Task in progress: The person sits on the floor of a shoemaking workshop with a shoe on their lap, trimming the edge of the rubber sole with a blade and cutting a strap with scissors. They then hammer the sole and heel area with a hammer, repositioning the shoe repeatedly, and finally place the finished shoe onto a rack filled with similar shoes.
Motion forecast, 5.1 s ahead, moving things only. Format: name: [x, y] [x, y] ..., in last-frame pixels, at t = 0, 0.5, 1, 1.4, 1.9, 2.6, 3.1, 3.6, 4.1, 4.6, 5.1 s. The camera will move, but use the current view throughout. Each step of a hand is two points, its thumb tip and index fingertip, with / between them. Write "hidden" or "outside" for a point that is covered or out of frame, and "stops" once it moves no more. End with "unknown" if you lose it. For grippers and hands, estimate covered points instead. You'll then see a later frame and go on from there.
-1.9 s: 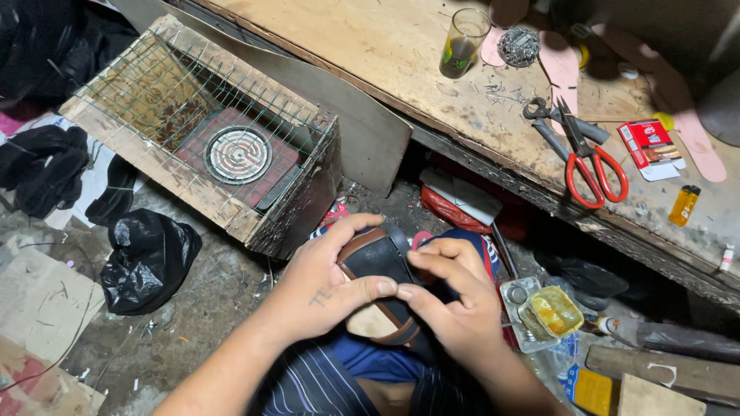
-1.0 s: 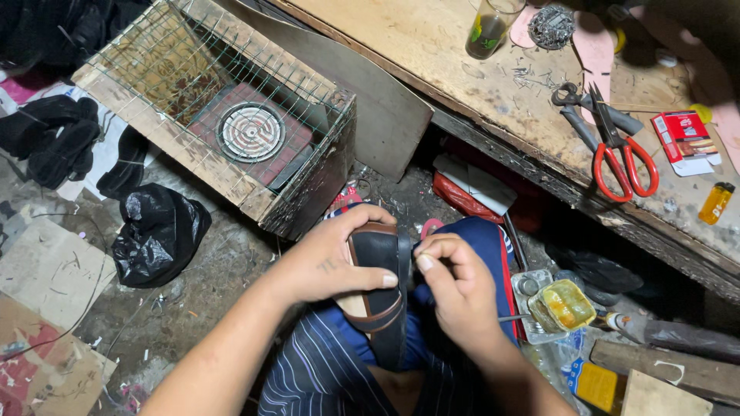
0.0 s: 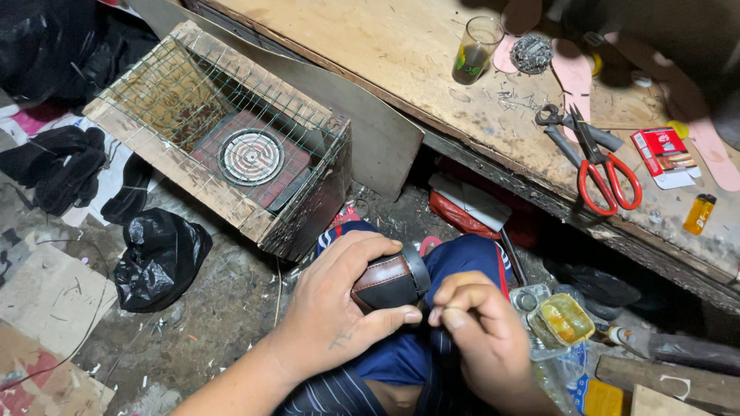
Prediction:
black shoe with brown strap: [391, 284] [396, 303] [390, 290] [390, 285] [391, 289] [399, 287] [408, 283] [389, 294] [385, 287] stops
red-handled scissors: [600, 164] [600, 164] [600, 164] [600, 164] [600, 164] [600, 164] [600, 164] [587, 155] [595, 155] [476, 257] [431, 265]
left hand: [414, 319]/[392, 246] [407, 333]/[404, 281] [405, 311]/[394, 258] [401, 302]/[396, 247] [397, 296]/[399, 256] [402, 296]/[407, 257] [419, 295]/[418, 255] [398, 283]/[398, 264] [379, 259]/[378, 247] [383, 266]/[385, 223] [385, 267]/[391, 226]
right hand: [452, 311]/[451, 311] [461, 282]/[458, 279] [432, 310]/[432, 286] [418, 326]/[416, 312] [412, 317]/[414, 291] [402, 343]/[405, 337] [464, 278]/[465, 279] [584, 180]/[601, 175] [596, 176]/[614, 169] [447, 295]/[458, 271] [410, 268]/[428, 259]

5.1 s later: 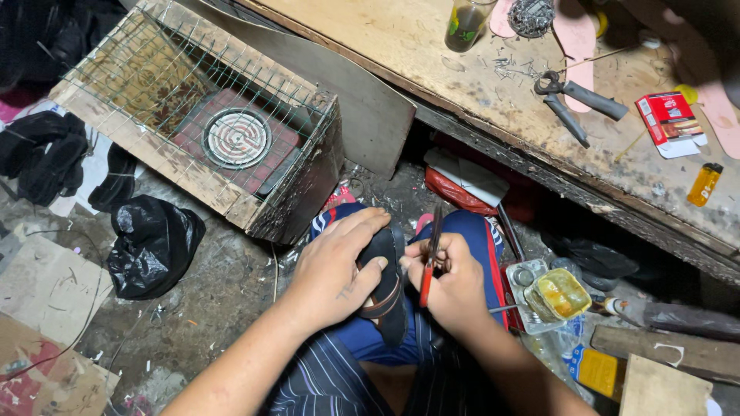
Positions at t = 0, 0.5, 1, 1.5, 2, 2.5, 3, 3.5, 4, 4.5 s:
black shoe with brown strap: [385, 283] [389, 288] [391, 287] [393, 305] [366, 290] [367, 287] [363, 286] [369, 281] [359, 277] [348, 274]
red-handled scissors: [431, 260] [428, 264] [437, 258] [486, 256] [477, 278] [474, 278] [469, 274] [470, 272] [619, 158] [616, 164]
cobbler's hammer with wooden handle: [494, 311] [494, 311] [494, 311] [494, 311] [494, 311] [494, 311] [494, 311] [494, 311] [494, 311] [471, 338]
left hand: [380, 264]/[385, 218] [385, 267]/[390, 222] [387, 275]/[398, 232] [409, 279]/[413, 260] [362, 242]/[370, 242] [362, 239]/[367, 242] [359, 246]/[363, 247] [361, 235]/[364, 238] [357, 268]/[356, 222] [313, 223]/[323, 200]
right hand: [408, 261]/[427, 249] [401, 276]/[426, 254] [411, 274]/[432, 258] [432, 292]/[454, 265] [472, 308]/[492, 259] [477, 303]/[491, 262] [470, 294]/[486, 261] [470, 285]/[491, 267] [619, 180]/[638, 170] [489, 372]/[489, 340]

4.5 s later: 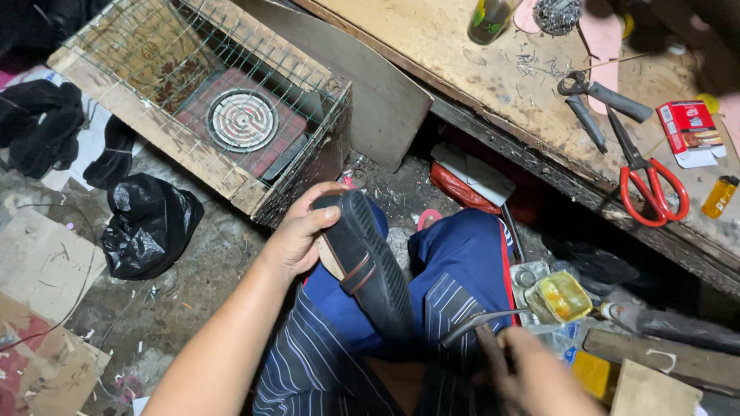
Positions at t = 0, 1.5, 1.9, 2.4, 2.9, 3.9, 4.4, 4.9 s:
black shoe with brown strap: [368, 266] [380, 263] [380, 259] [379, 254] [388, 286] [346, 283] [347, 240] [349, 223]
cobbler's hammer with wooden handle: [486, 335] [424, 201] [435, 203] [423, 176] [475, 277] [435, 301] [392, 292] [376, 245]
left hand: [336, 213]/[345, 190] [383, 204]/[385, 204] [384, 204]/[386, 206] [386, 205]/[385, 203] [416, 313]/[404, 257] [324, 272]/[316, 251] [350, 271]/[334, 235] [357, 260]/[330, 225]
right hand: [497, 368]/[498, 338] [398, 249]/[411, 249] [416, 229]/[421, 239] [411, 215]/[417, 221] [442, 264]/[452, 267] [413, 321]/[430, 307] [403, 284]/[411, 287] [404, 248]/[415, 257]

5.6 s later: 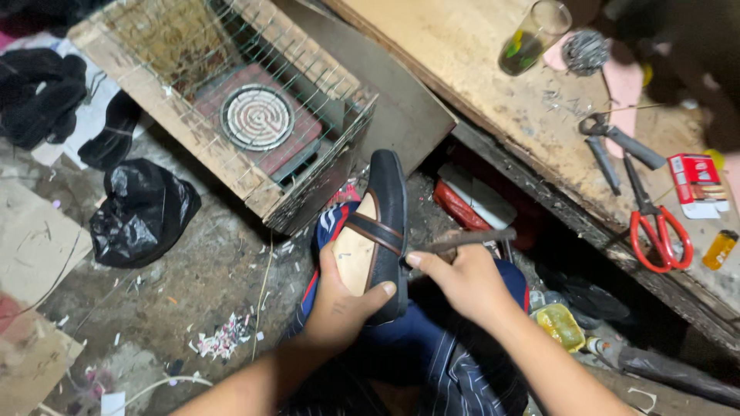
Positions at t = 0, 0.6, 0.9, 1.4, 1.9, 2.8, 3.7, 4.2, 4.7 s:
black shoe with brown strap: [379, 237] [368, 304] [377, 317] [380, 303] [386, 303] [391, 264] [421, 286] [434, 323] [446, 293]
cobbler's hammer with wooden handle: [453, 246] [424, 350] [450, 323] [440, 288] [453, 274] [445, 209] [518, 313] [512, 321] [554, 335]
left hand: [386, 287]/[352, 238] [331, 209]/[366, 229] [341, 223]/[375, 247] [361, 215]/[380, 236] [376, 216]/[380, 233] [374, 196]/[385, 217] [431, 321]/[422, 252] [432, 360]/[438, 258] [464, 345]/[467, 279]
right hand: [417, 265]/[428, 271] [404, 358]/[417, 339] [415, 330]/[428, 325] [403, 313]/[422, 308] [409, 287]/[426, 285] [410, 214]/[419, 225] [458, 314]/[480, 314] [455, 356]/[474, 308] [526, 339]/[522, 342]

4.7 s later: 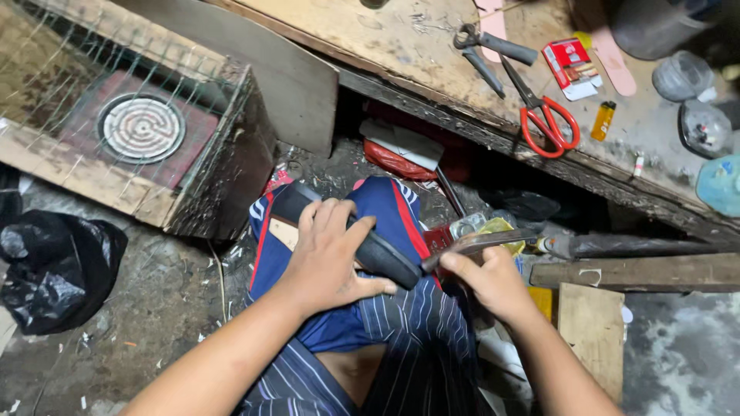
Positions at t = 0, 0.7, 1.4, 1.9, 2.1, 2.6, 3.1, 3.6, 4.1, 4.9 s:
black shoe with brown strap: [353, 240] [343, 232] [347, 251] [331, 237] [334, 238] [336, 241] [320, 203] [335, 213] [331, 208] [349, 208]
cobbler's hammer with wooden handle: [474, 246] [438, 234] [420, 229] [374, 188] [360, 190] [350, 171] [420, 230] [461, 279] [370, 228] [474, 196]
left hand: [386, 285]/[369, 219] [388, 285]/[367, 226] [329, 229]/[312, 198] [295, 187]/[277, 176] [298, 189]/[279, 178] [300, 192]/[284, 180] [276, 202]/[248, 186] [286, 221]/[274, 208] [286, 214]/[276, 202] [327, 246]/[311, 206]
right hand: [450, 259]/[449, 263] [405, 256]/[412, 252] [383, 254]/[394, 248] [339, 213]/[356, 211] [340, 227]/[359, 214] [325, 206]/[341, 201] [398, 244]/[399, 234] [390, 260]/[382, 268] [378, 270]/[395, 253] [426, 250]/[422, 248]

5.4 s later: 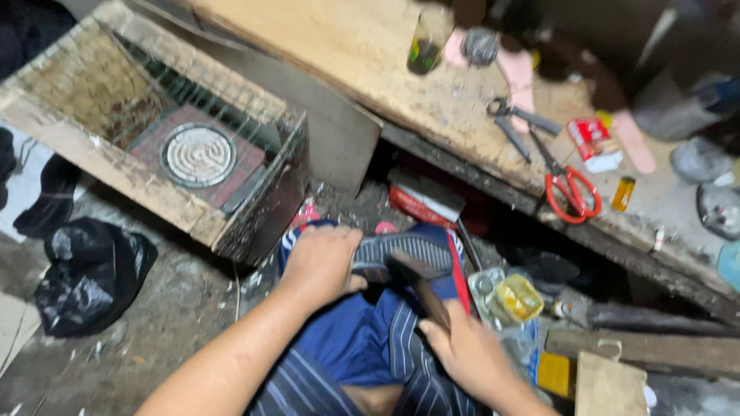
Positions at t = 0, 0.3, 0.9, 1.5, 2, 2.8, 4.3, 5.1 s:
black shoe with brown strap: [384, 255] [386, 257] [394, 258] [394, 259] [379, 259] [381, 255] [386, 255] [372, 324]
cobbler's hammer with wooden handle: [419, 283] [440, 293] [585, 313] [485, 255] [520, 263] [557, 351] [529, 324] [469, 346]
left hand: [359, 286]/[354, 246] [362, 288]/[356, 247] [363, 288]/[362, 245] [362, 282]/[361, 228] [334, 252]/[333, 241] [346, 286]/[337, 242] [348, 284]/[334, 242] [349, 289]/[353, 269]
right hand: [436, 333]/[452, 321] [469, 337]/[470, 329] [524, 346]/[521, 336] [488, 320]/[490, 313] [467, 309]/[460, 292] [418, 333]/[425, 315] [411, 318]/[417, 291] [432, 363]/[436, 356]

